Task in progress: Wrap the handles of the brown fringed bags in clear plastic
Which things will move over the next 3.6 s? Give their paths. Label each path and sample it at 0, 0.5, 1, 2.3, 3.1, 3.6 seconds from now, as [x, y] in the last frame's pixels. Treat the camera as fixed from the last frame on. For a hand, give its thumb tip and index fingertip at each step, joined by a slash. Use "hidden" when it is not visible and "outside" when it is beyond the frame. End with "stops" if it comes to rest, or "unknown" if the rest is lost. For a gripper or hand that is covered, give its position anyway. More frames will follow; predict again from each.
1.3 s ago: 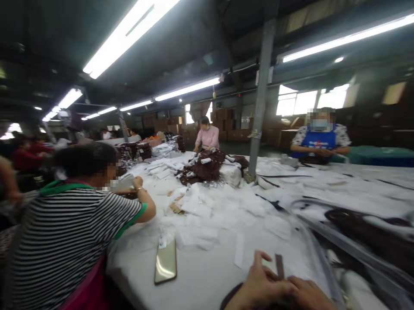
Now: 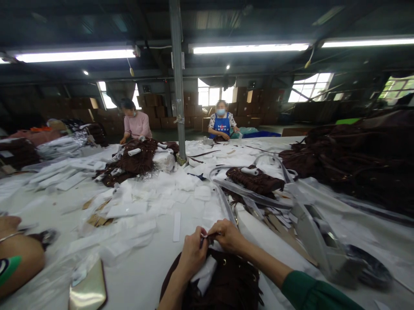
small white wrapping strip: [206, 235] [205, 240] [205, 241] [189, 235] [197, 237] [199, 242]
left hand: [206, 237]/[207, 235] [204, 237]/[201, 231] [197, 231]/[189, 224] [188, 229]/[193, 238] [193, 231]/[197, 239] [197, 236]/[201, 245]
right hand: [210, 236]/[206, 239] [210, 240]/[203, 247] [215, 240]/[206, 241] [205, 239]/[202, 227] [205, 231]/[201, 228] [201, 238]/[202, 245]

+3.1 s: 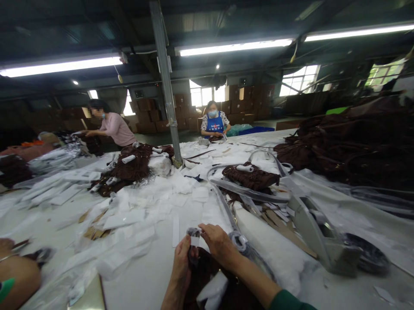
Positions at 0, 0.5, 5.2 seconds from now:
brown fringed bag: [215, 284] [218, 289] outside
small white wrapping strip: [195, 241] [197, 247] [198, 255]
left hand: [190, 235]/[195, 243] [195, 240]/[199, 249] [201, 256]/[201, 265]
right hand: [203, 234]/[198, 231] [199, 242]/[200, 249] [374, 278]/[384, 300]

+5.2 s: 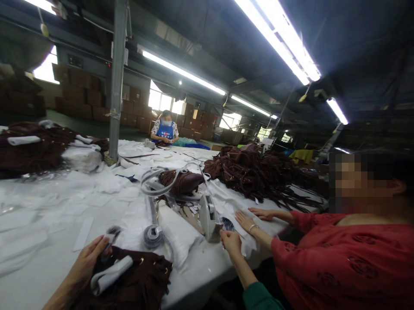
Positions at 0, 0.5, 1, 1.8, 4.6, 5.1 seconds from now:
brown fringed bag: [126, 281] [122, 290] [111, 291] [114, 281] hidden hidden
left hand: [111, 237]/[110, 248] [113, 236]/[112, 242] [113, 231]/[115, 237] [106, 227]/[109, 239] unknown
right hand: [222, 231]/[222, 240] [195, 240]/[194, 245] [111, 241]/[113, 248] [113, 232]/[117, 237] unknown

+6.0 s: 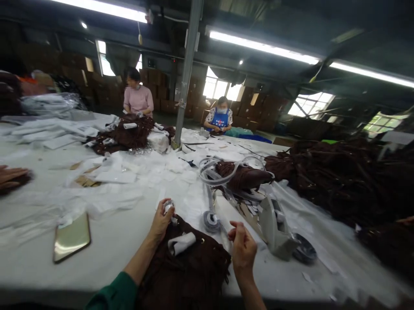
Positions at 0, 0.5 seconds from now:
right hand: [239, 224]/[230, 224] [227, 249]/[223, 247]

